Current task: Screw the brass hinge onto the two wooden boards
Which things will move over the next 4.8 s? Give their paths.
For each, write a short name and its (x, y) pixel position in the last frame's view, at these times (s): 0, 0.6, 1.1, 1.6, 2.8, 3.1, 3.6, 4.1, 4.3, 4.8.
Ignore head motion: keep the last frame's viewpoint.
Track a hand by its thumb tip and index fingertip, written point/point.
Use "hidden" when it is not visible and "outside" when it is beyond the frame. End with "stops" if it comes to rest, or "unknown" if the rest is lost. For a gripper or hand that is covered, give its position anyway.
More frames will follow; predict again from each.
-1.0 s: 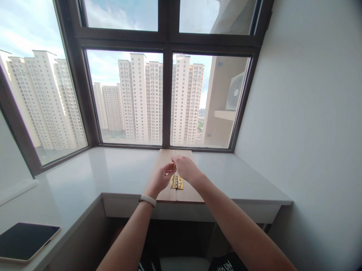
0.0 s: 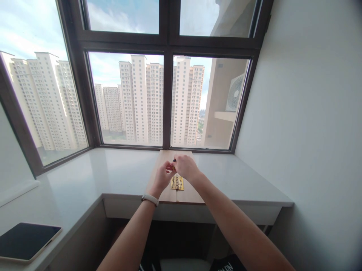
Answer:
yellow and black screwdriver: (174, 166) (175, 167) (175, 165) (175, 166) (174, 166) (176, 170) (179, 166) (205, 170) (210, 176) (198, 177)
small metal screw: hidden hidden hidden hidden hidden hidden (173, 176) (188, 175) (189, 176) hidden
left hand: (177, 170)/(175, 168) (177, 171)/(176, 169) (177, 172)/(177, 169) (177, 172)/(177, 169) (177, 172)/(177, 169) (176, 177)/(176, 173) (174, 182)/(174, 182) (185, 177)/(188, 178) (188, 177)/(190, 177) (173, 174)/(175, 174)
right hand: (174, 162)/(176, 164) (175, 164)/(175, 166) (174, 163)/(176, 164) (174, 166)/(174, 163) (174, 167)/(173, 164) (178, 170)/(174, 166) (184, 164)/(178, 163) (210, 170)/(209, 169) (217, 177)/(215, 175) (202, 176)/(200, 174)

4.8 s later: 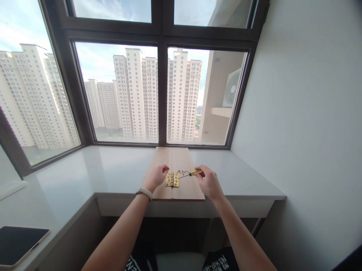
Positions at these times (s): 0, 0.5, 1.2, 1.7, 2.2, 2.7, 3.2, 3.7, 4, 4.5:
yellow and black screwdriver: (192, 174) (185, 172) (176, 164) stops
left hand: (168, 171)/(170, 171) (166, 173)/(168, 173) (179, 166)/(179, 161) (180, 167)/(177, 164) (180, 167)/(179, 164) (181, 167)/(181, 162) (180, 166)/(177, 165) stops
right hand: (196, 172)/(194, 171) (188, 169)/(186, 166) (177, 163)/(175, 162) (175, 159)/(178, 160) (176, 163)/(175, 159) (179, 164)/(175, 161) (176, 161)/(177, 161) (175, 161)/(178, 161) (180, 162)/(178, 163) (179, 162)/(179, 162)

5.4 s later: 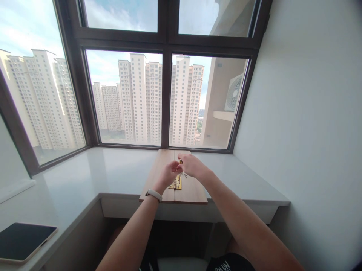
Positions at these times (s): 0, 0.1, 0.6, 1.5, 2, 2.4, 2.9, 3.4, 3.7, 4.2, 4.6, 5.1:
yellow and black screwdriver: (181, 166) (181, 166) (181, 165) (181, 167) (182, 167) (181, 167) (182, 169) (186, 165) (195, 164) (184, 170) (177, 173) (175, 171)
left hand: (184, 170)/(182, 168) (184, 170)/(181, 169) (183, 169)/(182, 168) (184, 171)/(184, 167) (183, 171)/(183, 168) (184, 171)/(184, 169) (182, 179)/(181, 176) (182, 179)/(181, 179) (185, 176)/(184, 176) (172, 170)/(173, 170) (164, 173)/(165, 173) (173, 174)/(174, 170)
right hand: (180, 165)/(181, 164) (179, 164)/(182, 163) (180, 165)/(181, 163) (183, 165)/(181, 165) (184, 167)/(181, 167) (182, 166)/(182, 166) (184, 169)/(181, 167) (191, 162)/(186, 162) (200, 162)/(197, 161) (188, 167)/(185, 167) (180, 169)/(178, 170) (174, 168)/(176, 168)

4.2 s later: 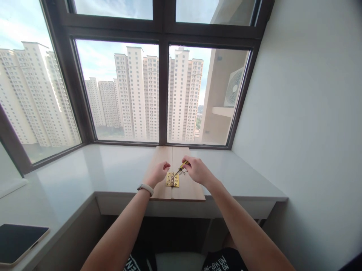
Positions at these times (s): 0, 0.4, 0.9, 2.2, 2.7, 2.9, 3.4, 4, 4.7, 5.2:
yellow and black screwdriver: (182, 168) (174, 171) (172, 169) (172, 164) stops
left hand: (169, 168)/(171, 167) (161, 171)/(163, 171) (170, 172)/(172, 168) (175, 169)/(173, 168) stops
right hand: (185, 165)/(183, 165) (177, 167)/(175, 168) (172, 166)/(173, 165) (170, 163)/(173, 161) (174, 165)/(171, 163) (170, 162)/(174, 162) (172, 165)/(171, 162) (172, 165)/(170, 163) (170, 165)/(172, 162) (173, 166)/(172, 164)

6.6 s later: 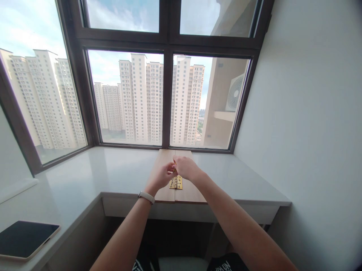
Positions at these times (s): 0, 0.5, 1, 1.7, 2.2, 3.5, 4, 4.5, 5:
yellow and black screwdriver: (175, 167) (175, 166) (175, 167) (175, 168) (174, 168) (190, 165) (200, 168) (190, 175) (188, 174)
small metal screw: hidden hidden hidden hidden (172, 184) (174, 179) (184, 175) hidden hidden
left hand: (180, 173)/(178, 170) (179, 173)/(177, 170) (179, 174)/(177, 170) (178, 174)/(179, 170) (178, 175)/(178, 171) (175, 178)/(171, 183) (185, 174)/(185, 175) (173, 169)/(174, 170) (172, 172)/(174, 172)
right hand: (175, 167)/(176, 165) (176, 166)/(176, 164) (174, 164)/(177, 164) (177, 169)/(175, 167) (175, 169)/(174, 168) (196, 162)/(192, 161) (207, 167)/(203, 166) (195, 172)/(192, 171) (191, 171)/(189, 172)

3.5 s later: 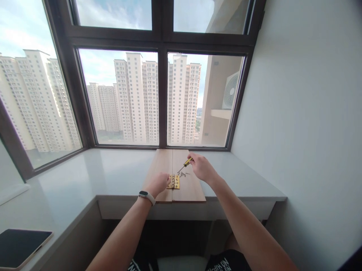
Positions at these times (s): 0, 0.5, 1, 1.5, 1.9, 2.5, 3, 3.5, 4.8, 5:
yellow and black screwdriver: (186, 164) (196, 167) (186, 174) (184, 173) (177, 169) stops
small metal screw: (170, 179) (181, 174) hidden hidden hidden hidden hidden hidden hidden hidden
left hand: (171, 178)/(168, 183) (181, 173)/(181, 174) (169, 169)/(171, 169) (168, 172)/(170, 172) (180, 175)/(182, 167) (181, 175)/(178, 171) (181, 174)/(178, 171) (182, 174)/(178, 172) (181, 173)/(180, 171) (181, 173)/(177, 172)
right hand: (192, 161)/(188, 160) (203, 166)/(199, 164) (191, 171)/(188, 170) (187, 170)/(185, 171) (178, 170)/(177, 168) (176, 168)/(177, 169) (175, 168)/(176, 168) (174, 167)/(178, 167) (179, 170)/(176, 169) (175, 168)/(177, 166)

